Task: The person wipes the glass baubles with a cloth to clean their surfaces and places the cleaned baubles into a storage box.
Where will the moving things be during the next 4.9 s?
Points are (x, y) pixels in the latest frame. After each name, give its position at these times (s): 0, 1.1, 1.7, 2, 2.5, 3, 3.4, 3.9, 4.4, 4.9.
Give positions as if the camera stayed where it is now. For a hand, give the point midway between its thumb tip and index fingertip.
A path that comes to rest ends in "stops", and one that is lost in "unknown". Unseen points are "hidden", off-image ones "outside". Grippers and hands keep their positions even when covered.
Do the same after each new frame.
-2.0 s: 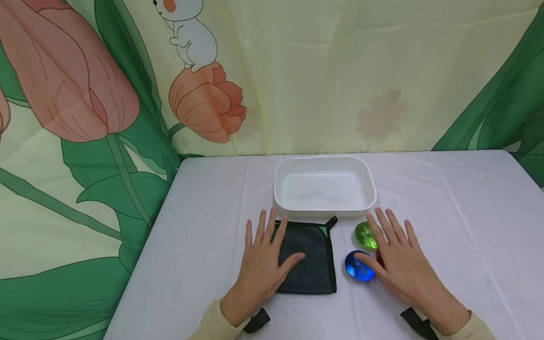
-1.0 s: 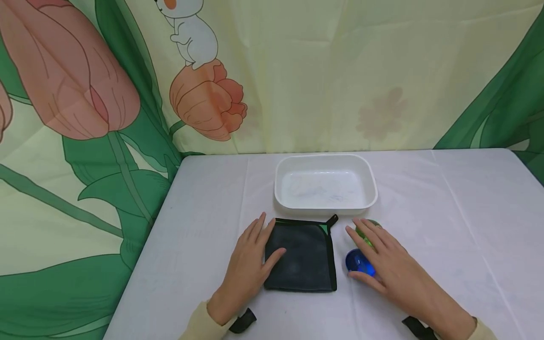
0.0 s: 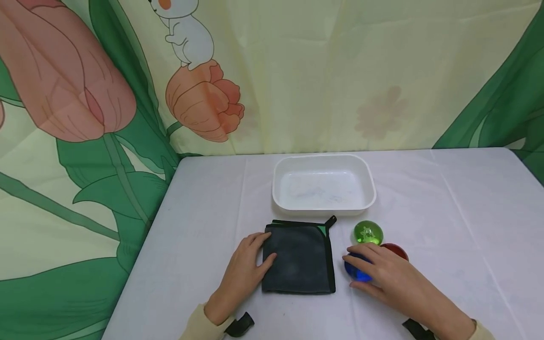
dark gray cleaning cloth: (298, 258) (298, 257) (300, 257) (300, 255) (302, 252) (303, 255) (302, 252) (305, 252) (309, 250) (310, 248)
blue glass bauble: (359, 266) (353, 267) (349, 254) (346, 247) (336, 241) (323, 240) (323, 237) (325, 237) (323, 236) (323, 233)
left hand: (276, 245) (274, 243) (276, 239) (279, 235) (287, 232) (295, 235) (294, 230) (301, 241) (306, 245) (312, 240)
right hand: (351, 277) (349, 277) (348, 260) (343, 253) (333, 245) (322, 245) (322, 241) (324, 241) (322, 240) (323, 236)

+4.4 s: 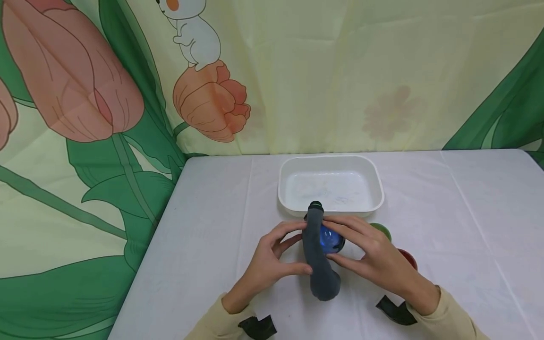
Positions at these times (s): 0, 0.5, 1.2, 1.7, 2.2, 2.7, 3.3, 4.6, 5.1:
left hand: (313, 247) (319, 242) (322, 240) (320, 239) (317, 237) (317, 237) (318, 240) stops

